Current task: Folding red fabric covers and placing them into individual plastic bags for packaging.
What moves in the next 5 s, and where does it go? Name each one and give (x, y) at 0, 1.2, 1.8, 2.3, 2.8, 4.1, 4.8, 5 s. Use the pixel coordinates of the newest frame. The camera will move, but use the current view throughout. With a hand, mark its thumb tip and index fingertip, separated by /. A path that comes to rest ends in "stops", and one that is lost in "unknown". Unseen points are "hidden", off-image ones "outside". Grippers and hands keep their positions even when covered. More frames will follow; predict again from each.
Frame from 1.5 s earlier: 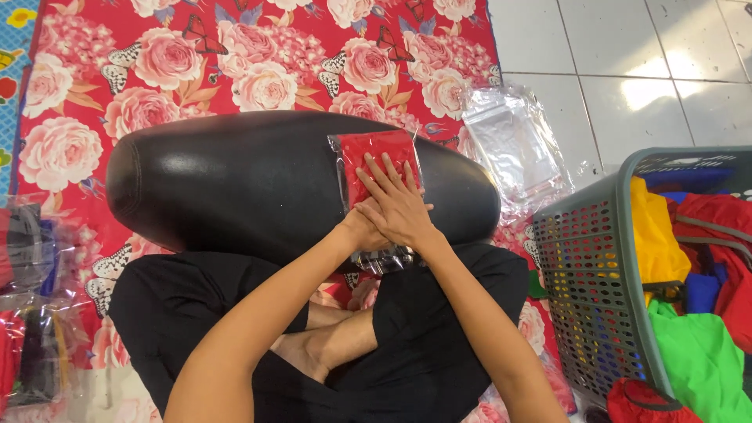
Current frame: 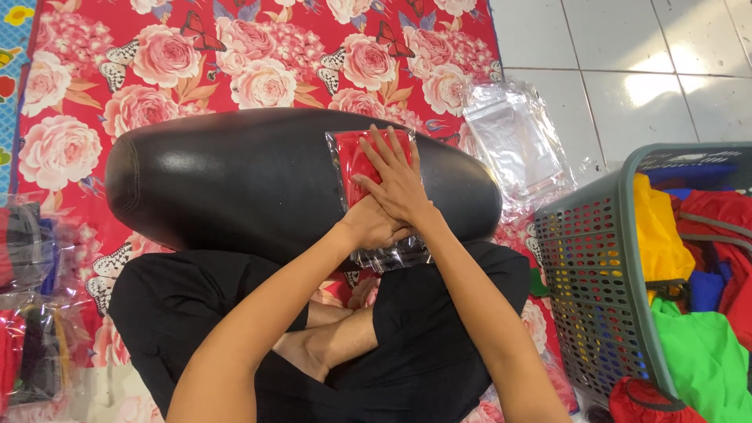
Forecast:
red cover in clear plastic bag: (376, 194) (376, 194) (376, 194) (376, 194) (378, 189) (353, 191) (335, 187) (336, 184)
left hand: (425, 232)/(416, 223) (423, 232)/(411, 226) (420, 229)/(436, 219) (374, 208)/(369, 197) (386, 274)/(372, 249) (313, 236)/(317, 237) (305, 213)/(285, 211) (307, 222)/(292, 213)
right hand: (353, 177)/(359, 140) (352, 171)/(361, 137) (482, 167)/(470, 162) (461, 170)/(456, 171) (434, 173)/(437, 180) (392, 198)/(396, 204) (372, 211)/(373, 214) (372, 212)/(372, 215)

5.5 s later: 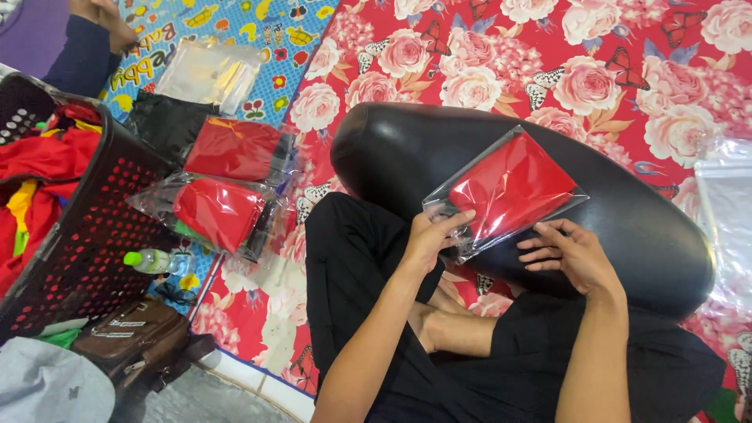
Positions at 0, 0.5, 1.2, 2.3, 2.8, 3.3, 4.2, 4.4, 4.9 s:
red cover in clear plastic bag: (505, 192) (499, 196) (363, 161) (205, 211) (205, 209) (208, 209) hidden hidden hidden
left hand: (474, 214)/(464, 204) (464, 215)/(454, 217) (339, 190)/(339, 181) (238, 220)/(238, 223) (226, 217)/(236, 218) (288, 210)/(295, 204) (492, 300)/(494, 294) stops
right hand: (536, 225)/(536, 232) (536, 226)/(533, 230) (536, 230)/(535, 236) (538, 232)/(533, 231) (536, 230)/(532, 230) (535, 229)/(532, 229) (688, 218)/(705, 215) outside outside

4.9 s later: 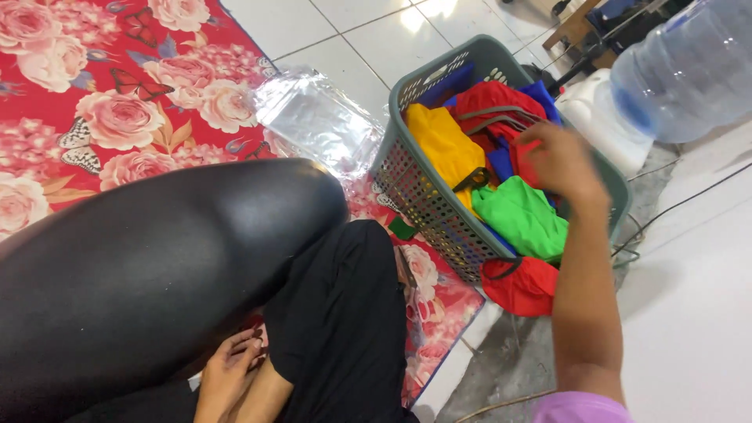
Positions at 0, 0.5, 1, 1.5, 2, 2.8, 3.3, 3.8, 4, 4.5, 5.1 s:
yellow fabric cover: (447, 147) (481, 131) (440, 144) stops
green fabric cover: (521, 219) (521, 219) (529, 228) (602, 118) (590, 107) (579, 165) stops
yellow fabric cover: hidden (498, 213) (498, 213) (498, 213) (498, 213) (498, 213) (512, 196) (557, 98) (472, 106) (479, 116) (479, 116)
red fabric cover with black trim: hidden hidden hidden hidden hidden (580, 242) (580, 242) (580, 242) (580, 242) (529, 236) (640, 180)
right hand: (540, 160)/(517, 148) (523, 141)/(521, 129) (529, 207)/(523, 207) (666, 81)/(671, 79) (625, 56)/(627, 52) (528, 232)/(523, 212) (542, 188)/(533, 187) (631, 111)/(628, 90) (510, 174)/(515, 129) (503, 237)/(512, 236) (687, 122)/(665, 125)

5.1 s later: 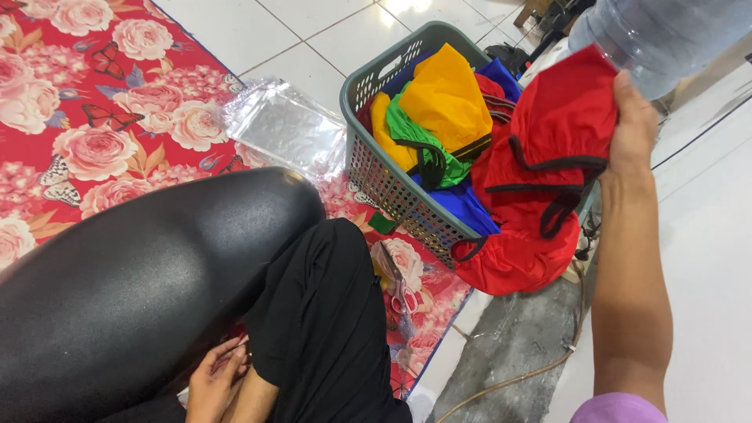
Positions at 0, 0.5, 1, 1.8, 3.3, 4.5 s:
red fabric cover with black trim: (555, 139) (198, 319) (108, 320) outside (87, 257) (100, 262)
left hand: (241, 351)/(241, 341) (282, 306)/(204, 252) outside outside (126, 305)/(123, 291) (168, 303)/(143, 289)
right hand: (621, 74)/(604, 81) (332, 93)/(315, 85) (167, 381)/(124, 302) (199, 254)/(216, 243) (156, 271)/(140, 275) (146, 307)/(148, 286)

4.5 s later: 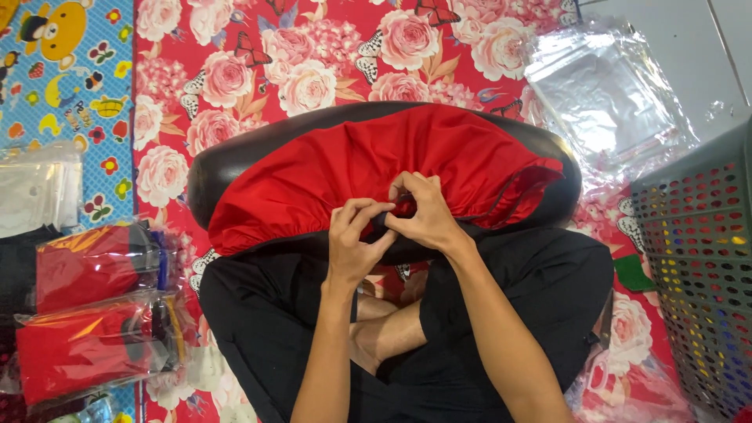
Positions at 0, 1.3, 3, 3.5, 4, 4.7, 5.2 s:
left hand: (397, 226)/(391, 205) (368, 210)/(376, 205) unknown
right hand: (380, 216)/(391, 200) (385, 204)/(383, 201) (411, 192)/(408, 204) (410, 191)/(403, 201) stops

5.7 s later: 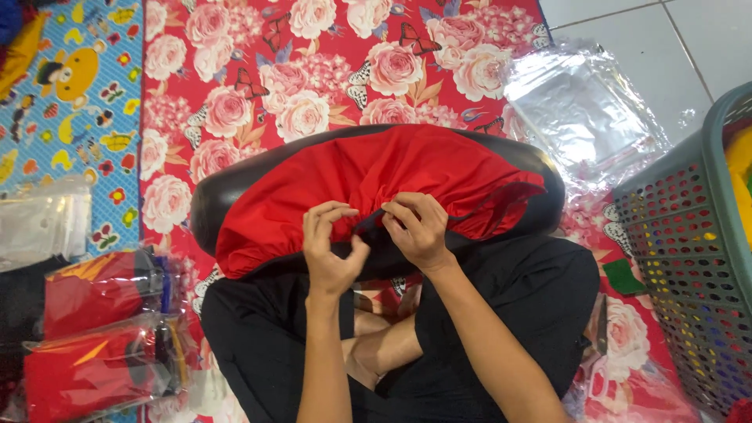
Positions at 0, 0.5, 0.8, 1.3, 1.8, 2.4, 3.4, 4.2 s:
red fabric cover with black trim: (376, 184) (382, 185) (379, 183) (372, 185) (366, 191) (353, 199) stops
left hand: (359, 234)/(356, 214) (371, 218)/(371, 216) (354, 217)/(348, 204) (355, 217)/(347, 201) (374, 230)/(362, 214) (314, 222)/(315, 226) (326, 226)/(327, 222) (318, 222)/(317, 220)
right hand: (393, 200)/(385, 206) (385, 204)/(385, 212) (384, 210)/(383, 208) (381, 209)/(377, 205) (379, 215)/(374, 205) (396, 191)/(400, 201) (396, 210)/(395, 212) (401, 188)/(400, 192)

